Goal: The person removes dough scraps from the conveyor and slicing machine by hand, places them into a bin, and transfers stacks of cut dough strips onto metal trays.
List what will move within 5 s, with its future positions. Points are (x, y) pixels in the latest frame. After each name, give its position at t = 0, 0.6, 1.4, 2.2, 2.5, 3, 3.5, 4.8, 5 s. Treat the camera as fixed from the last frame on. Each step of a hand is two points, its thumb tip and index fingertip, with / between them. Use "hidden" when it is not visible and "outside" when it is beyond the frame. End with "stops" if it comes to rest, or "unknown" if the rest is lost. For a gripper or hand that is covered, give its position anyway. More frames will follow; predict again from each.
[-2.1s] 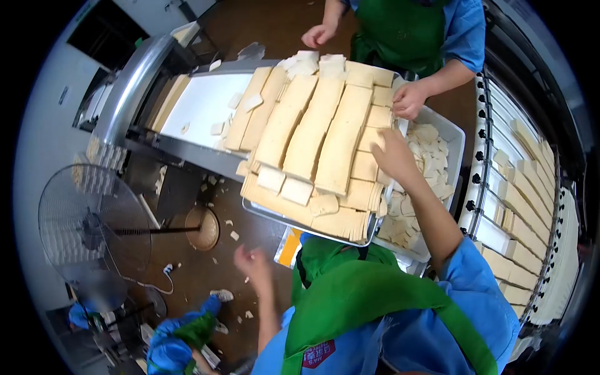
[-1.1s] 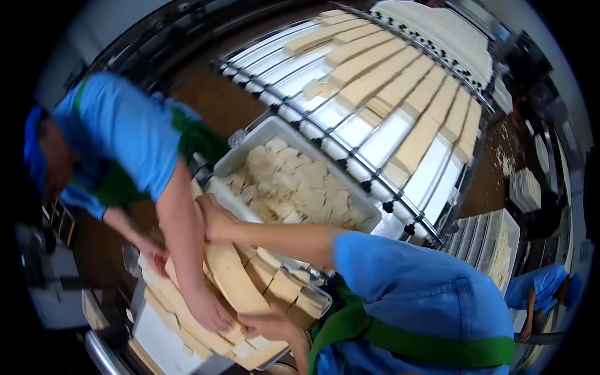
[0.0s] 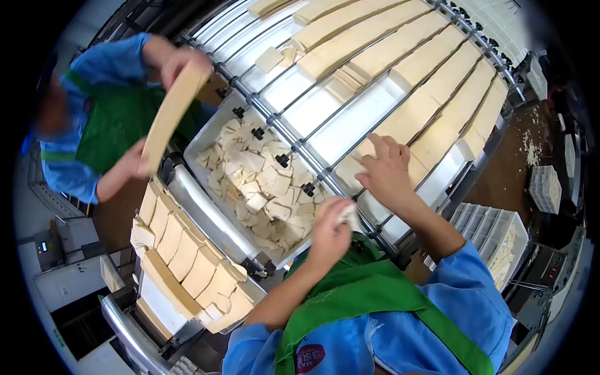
long stack of dough strips: (171, 283) (171, 283) (171, 283) (188, 276) (186, 278) (181, 277) (177, 287) (461, 158) (470, 146)
thin square dough scrap: hidden hidden (144, 241) (137, 230) (144, 247) hidden hidden hidden hidden
left hand: (340, 224)/(349, 201) (223, 280)/(203, 278) (143, 285)/(142, 278) (153, 256)/(148, 246) (148, 258)/(141, 250) (140, 264)/(142, 251) (191, 310)/(183, 310) (411, 228)/(416, 215) (321, 231)/(315, 211)
right hand: (361, 174)/(365, 157) (357, 158)/(345, 128) (147, 239)/(137, 233) (139, 228)/(134, 225) (145, 251)/(145, 244) (143, 252)/(143, 243) (147, 268)/(145, 251) (472, 136)/(485, 131) (396, 176)/(403, 158)

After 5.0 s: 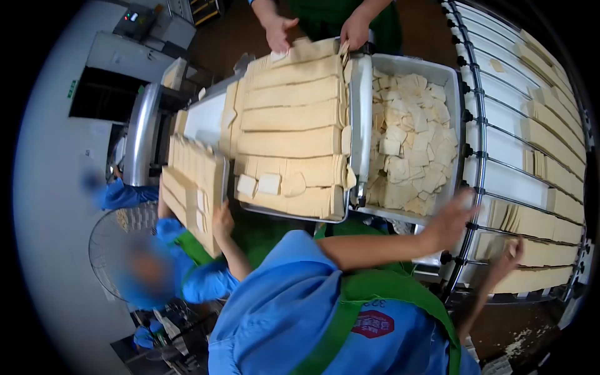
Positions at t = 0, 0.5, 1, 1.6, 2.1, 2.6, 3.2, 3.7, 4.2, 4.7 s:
long stack of dough strips: (289, 202) (289, 202) (289, 202) (289, 202) (284, 199) (288, 202) (473, 156) (522, 190) (545, 195) (545, 195)
metal tray: (292, 129) (287, 134) (281, 132) (283, 138) (295, 128) stops
small square dough piece: (247, 186) (257, 183) (328, 184) (356, 187) (356, 187) (336, 190) hidden hidden hidden hidden
left hand: (459, 223)/(478, 207) (268, 179)/(250, 171) (313, 190)/(300, 171) (265, 177)/(259, 166) (256, 209)/(244, 179) (253, 215)/(250, 184) (428, 161)/(430, 119) (500, 184)/(515, 175) (338, 165)/(332, 149) (235, 173)/(225, 167)
right hand: (511, 242)/(520, 238) (333, 211)/(338, 210) (331, 200)/(342, 184) (335, 205)/(344, 202) (314, 219)/(331, 187) (310, 219)/(335, 188) (529, 169)/(529, 175) (551, 181)/(560, 196) (369, 181)/(378, 173) (343, 170)/(346, 165)

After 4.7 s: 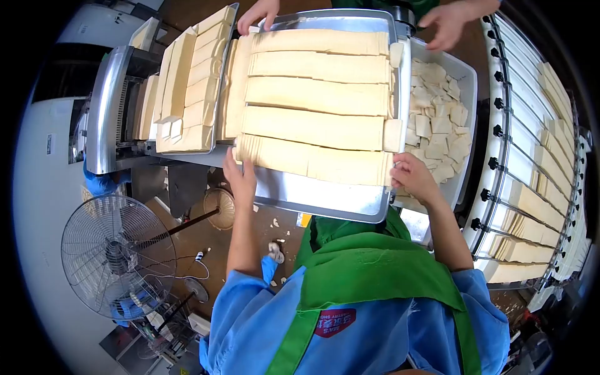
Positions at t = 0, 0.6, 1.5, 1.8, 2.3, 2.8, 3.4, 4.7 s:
long stack of dough strips: (314, 160) (317, 169) (518, 156) (526, 166) (535, 175) (546, 187) stops
long stack of dough strips: (314, 128) (314, 128) (314, 128) (314, 128) (314, 128) (314, 128) (314, 128) (505, 131)
left hand: (244, 159)/(227, 150) (271, 178)/(257, 147) (482, 151)/(498, 119) (506, 163)/(523, 138) (511, 171)/(524, 151) (499, 154)/(505, 137) (283, 143)/(268, 130) (440, 131)/(433, 90)
right hand: (392, 170)/(392, 163) (361, 200)/(379, 162) (530, 173)/(544, 166) (542, 166)/(537, 174) (541, 172)/(543, 177) (515, 152)/(520, 145) (436, 144)/(443, 127) (523, 156)/(545, 142)

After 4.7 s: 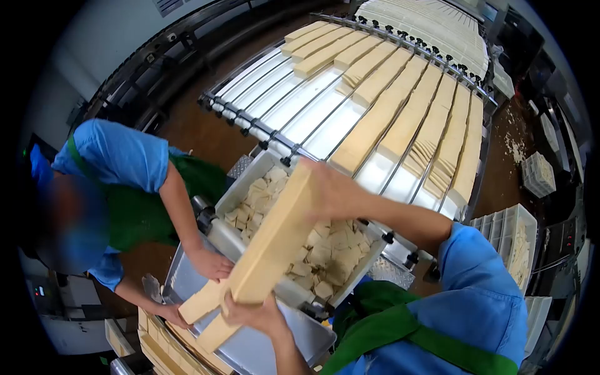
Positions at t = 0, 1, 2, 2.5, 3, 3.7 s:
long stack of dough strips: (274, 234) (320, 103) (370, 130) (370, 130) hidden hidden
metal tray: (246, 317) (246, 317) (246, 317) (243, 317) (252, 321) outside
left hand: (265, 287)/(226, 292) (299, 138)/(285, 120) (257, 334)/(242, 333) outside outside/(292, 369) outside
right hand: (305, 213)/(303, 160) (334, 83)/(344, 82) (249, 287)/(245, 270) (272, 278)/(275, 279) (286, 287)/(280, 286) outside

